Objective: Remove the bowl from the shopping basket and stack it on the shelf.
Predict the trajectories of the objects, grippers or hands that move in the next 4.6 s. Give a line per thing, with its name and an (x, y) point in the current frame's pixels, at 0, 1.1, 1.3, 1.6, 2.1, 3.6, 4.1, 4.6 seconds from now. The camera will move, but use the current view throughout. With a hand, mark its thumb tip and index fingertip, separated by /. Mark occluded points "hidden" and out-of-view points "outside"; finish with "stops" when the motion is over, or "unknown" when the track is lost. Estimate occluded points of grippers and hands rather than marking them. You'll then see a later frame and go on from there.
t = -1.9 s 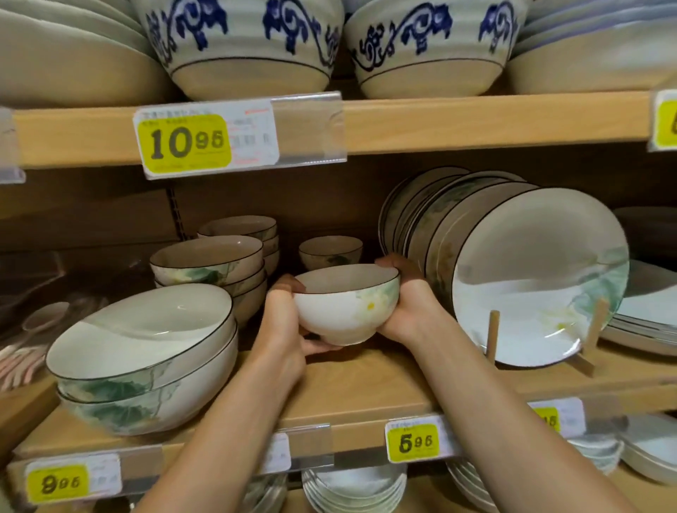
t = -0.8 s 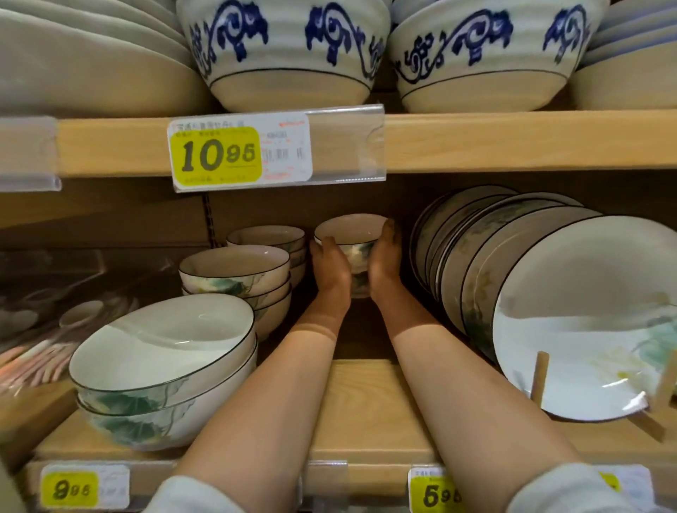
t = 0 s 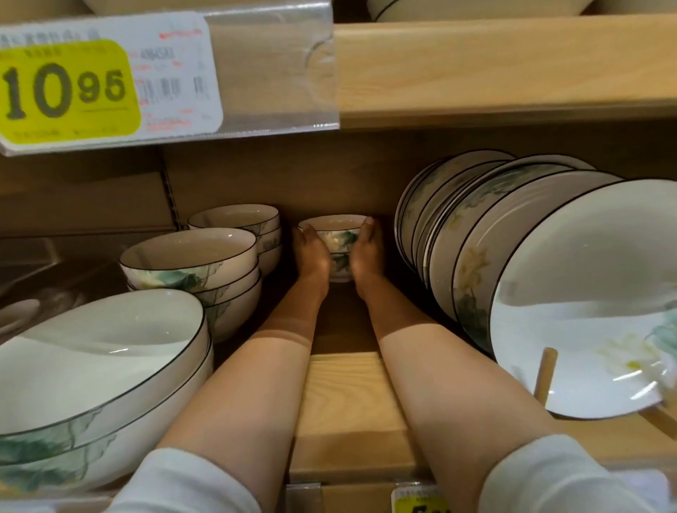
left hand: (303, 225)/(301, 224) (300, 227)/(301, 233) (291, 223)/(305, 230) (301, 217)/(320, 221) (220, 373)/(281, 347) unknown
right hand: (372, 218)/(364, 219) (374, 218)/(374, 219) (370, 213)/(369, 221) (372, 201)/(354, 220) (437, 357)/(383, 370) outside outside outside

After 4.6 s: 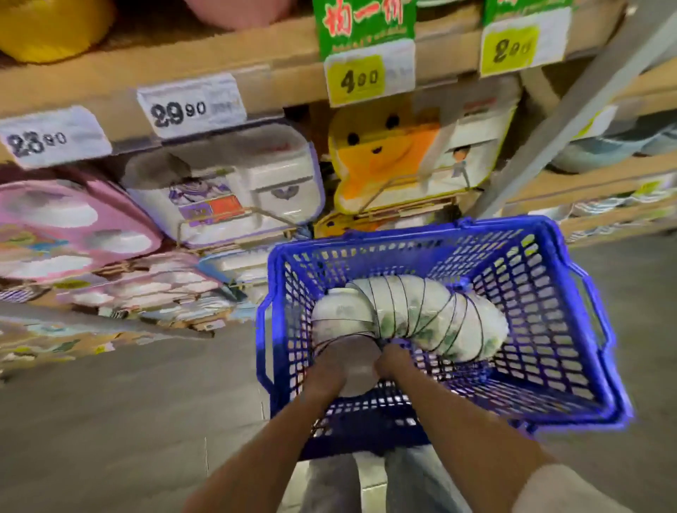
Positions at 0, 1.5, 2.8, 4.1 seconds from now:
small white lotus-pattern bowl: (352, 365) (547, 193) hidden outside
left hand: (334, 362)/(324, 353) (478, 175)/(514, 115) unknown
right hand: (382, 366)/(385, 365) (663, 189)/(605, 215) unknown

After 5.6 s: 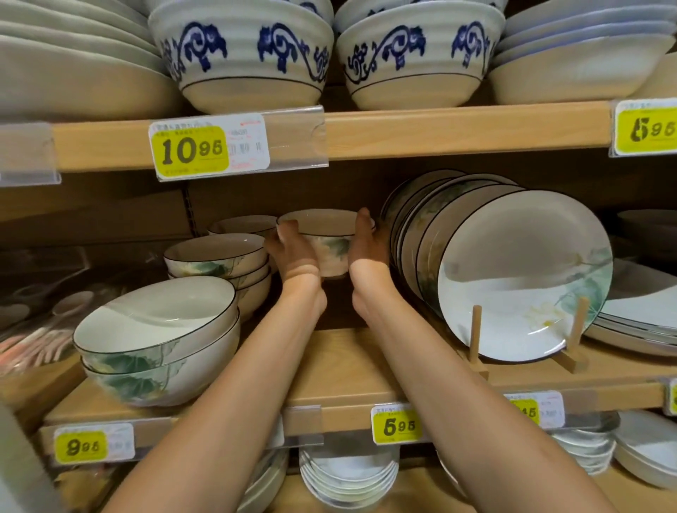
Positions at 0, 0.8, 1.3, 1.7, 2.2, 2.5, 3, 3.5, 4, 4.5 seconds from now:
small white lotus-pattern bowl: (327, 239) (326, 210) (328, 224) (330, 229) (329, 229) (329, 228) (331, 226) (330, 226) (332, 226) (323, 230)
left hand: (286, 224)/(281, 230) (296, 200)/(295, 200) (301, 219)/(299, 220) (303, 218)/(303, 222) (305, 220)/(298, 225) (306, 223)/(295, 227) (308, 217)/(302, 230) (307, 215)/(301, 229) (300, 213)/(304, 225) (271, 189)/(311, 200)
right hand: (362, 211)/(374, 218) (356, 192)/(357, 193) (353, 204)/(358, 209) (355, 212)/(356, 218) (359, 214)/(363, 220) (359, 217)/(364, 222) (357, 217)/(358, 220) (357, 217)/(362, 219) (360, 217)/(363, 220) (361, 204)/(348, 212)

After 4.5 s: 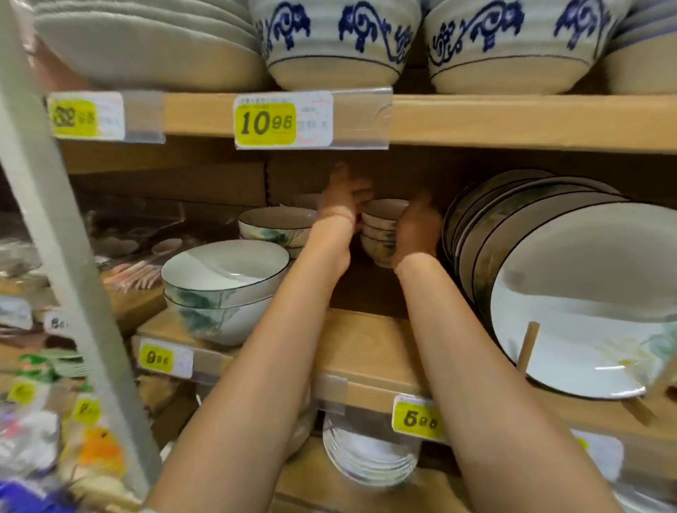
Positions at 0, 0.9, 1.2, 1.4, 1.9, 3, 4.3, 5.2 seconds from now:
left hand: (339, 166)/(376, 183) outside outside outside outside outside outside outside
right hand: (428, 194)/(413, 200) outside outside outside outside outside outside unknown

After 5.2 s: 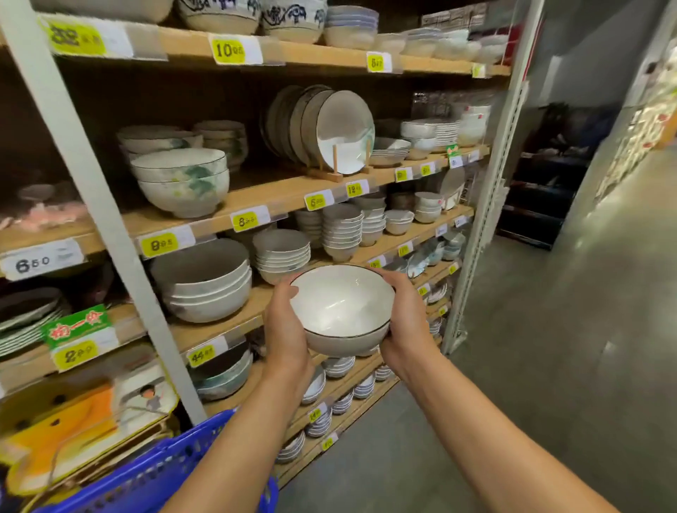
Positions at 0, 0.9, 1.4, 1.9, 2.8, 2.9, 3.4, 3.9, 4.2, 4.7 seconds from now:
small white lotus-pattern bowl: (342, 309) (324, 194) (278, 164) (267, 160) (253, 152) (247, 145) (227, 101) (218, 115) (214, 122) (216, 125)
left hand: (297, 285)/(315, 275) (297, 182)/(299, 178) (272, 152)/(253, 150) (247, 149)/(250, 147) (228, 144)/(223, 147) (221, 130)/(218, 137) (204, 91)/(218, 88) (199, 111)/(202, 110) (195, 118)/(196, 119) (202, 119)/(203, 121)
right hand: (380, 274)/(359, 272) (345, 181)/(334, 172) (298, 152)/(288, 143) (278, 142)/(264, 142) (267, 136)/(268, 144) (263, 128)/(257, 136) (246, 85)/(240, 88) (243, 101)/(235, 105) (242, 105)/(233, 112) (239, 114)/(232, 116)

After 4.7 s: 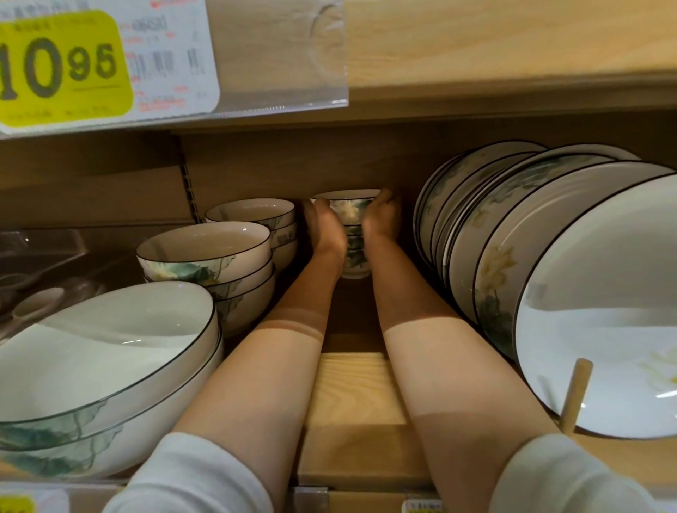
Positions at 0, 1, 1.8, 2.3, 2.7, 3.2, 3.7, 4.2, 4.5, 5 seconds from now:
left hand: (323, 200)/(334, 198) (325, 197)/(320, 188) (294, 189)/(324, 186) outside unknown
right hand: (391, 191)/(385, 191) (389, 185)/(383, 190) (424, 176)/(407, 177) (346, 408)/(299, 404) outside outside outside outside outside outside

